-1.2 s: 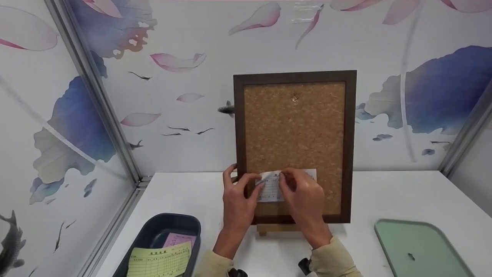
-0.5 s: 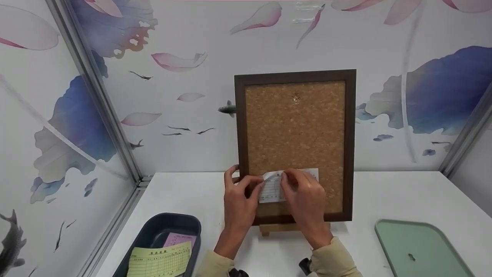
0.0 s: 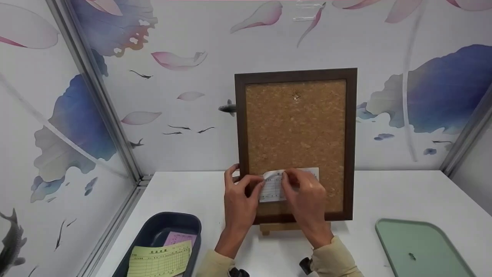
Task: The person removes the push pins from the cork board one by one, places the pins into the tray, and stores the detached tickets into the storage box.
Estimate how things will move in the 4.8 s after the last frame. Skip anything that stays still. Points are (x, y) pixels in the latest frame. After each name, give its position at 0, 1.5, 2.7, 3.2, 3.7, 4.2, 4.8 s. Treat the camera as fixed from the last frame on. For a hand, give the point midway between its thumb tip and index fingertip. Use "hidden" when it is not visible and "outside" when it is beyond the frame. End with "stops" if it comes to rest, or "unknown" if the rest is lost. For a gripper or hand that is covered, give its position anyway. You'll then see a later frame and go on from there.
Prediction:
white printed ticket: (284, 185) (284, 184) (275, 179) (237, 198) (197, 218) (163, 237) (172, 256)
small push pin: (284, 173) (286, 177) (322, 195) (352, 202) (390, 214) (412, 228) (417, 245)
left hand: (267, 182) (265, 181) (250, 178) (213, 199) (177, 220) (144, 237) (160, 269)
right hand: (288, 175) (289, 180) (326, 199) (357, 209) (395, 217) (415, 232) (418, 251)

